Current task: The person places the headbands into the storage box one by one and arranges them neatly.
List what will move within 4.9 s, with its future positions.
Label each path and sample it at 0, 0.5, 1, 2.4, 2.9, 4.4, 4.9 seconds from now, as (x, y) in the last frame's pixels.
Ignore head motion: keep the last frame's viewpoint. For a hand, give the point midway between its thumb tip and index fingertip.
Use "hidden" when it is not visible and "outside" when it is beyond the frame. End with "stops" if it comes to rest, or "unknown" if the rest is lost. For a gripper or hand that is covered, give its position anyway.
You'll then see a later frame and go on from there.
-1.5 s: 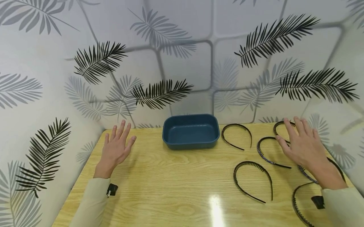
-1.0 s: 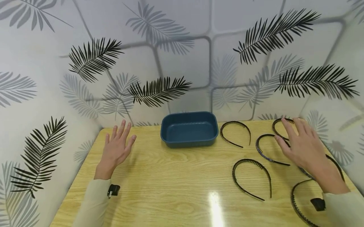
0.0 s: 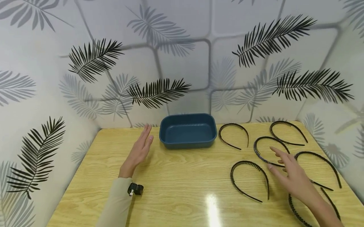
blue plastic storage box: (188, 131) (188, 131) (189, 131) hidden hidden (193, 143) (193, 143)
black toothed headband: (250, 180) (250, 180) (248, 180) (247, 179) (248, 177) (230, 156) (221, 149)
left hand: (156, 129) (163, 129) (166, 129) unknown
right hand: (263, 151) (257, 161) (252, 167) (253, 167) (255, 165) (240, 147) (232, 141)

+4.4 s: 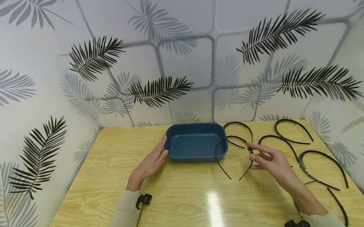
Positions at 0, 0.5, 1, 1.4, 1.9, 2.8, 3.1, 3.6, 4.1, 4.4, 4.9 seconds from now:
black toothed headband: (234, 156) (224, 148) (214, 145) (206, 142) (198, 137) (187, 138) (186, 140) (185, 143) stops
right hand: (244, 147) (235, 141) (226, 137) (217, 134) (210, 129) (199, 130) (197, 132) (195, 135) (195, 137) stops

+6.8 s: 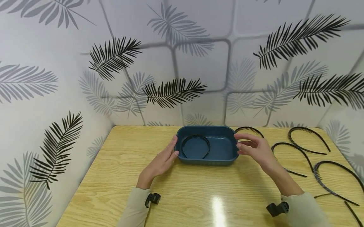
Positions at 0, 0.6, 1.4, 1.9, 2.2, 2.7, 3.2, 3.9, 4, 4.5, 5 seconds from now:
right hand: (233, 138) (246, 136) (253, 129) (252, 128) (251, 129) (252, 132) (254, 132) (258, 131) (258, 131) (260, 129) (262, 128)

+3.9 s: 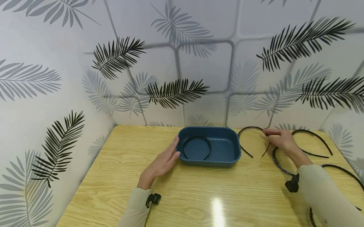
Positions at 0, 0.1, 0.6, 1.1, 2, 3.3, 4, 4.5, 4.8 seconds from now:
black toothed headband: (254, 141) (254, 140) (255, 139) (256, 136) (250, 136) (225, 135) (212, 139) (204, 141) (201, 142)
right hand: (259, 133) (260, 133) (262, 131) (264, 130) (259, 131) (237, 130) (224, 133) (216, 133) (213, 134)

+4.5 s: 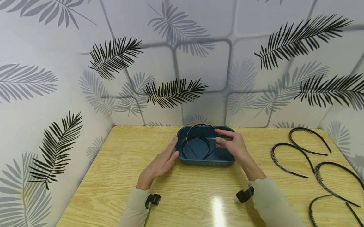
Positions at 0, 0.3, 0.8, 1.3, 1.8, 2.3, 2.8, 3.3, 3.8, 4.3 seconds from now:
black toothed headband: (202, 140) (199, 142) (196, 143) stops
right hand: (215, 133) (212, 134) (208, 135) (207, 137) (206, 138) (206, 140) (206, 141) (207, 139) (213, 136) (220, 137)

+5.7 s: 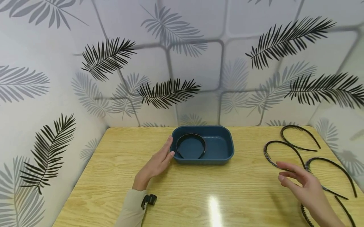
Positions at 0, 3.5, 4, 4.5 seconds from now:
black toothed headband: (328, 212) (301, 191) (287, 178) (274, 168)
right hand: (270, 164) (308, 182) (294, 173) (282, 164)

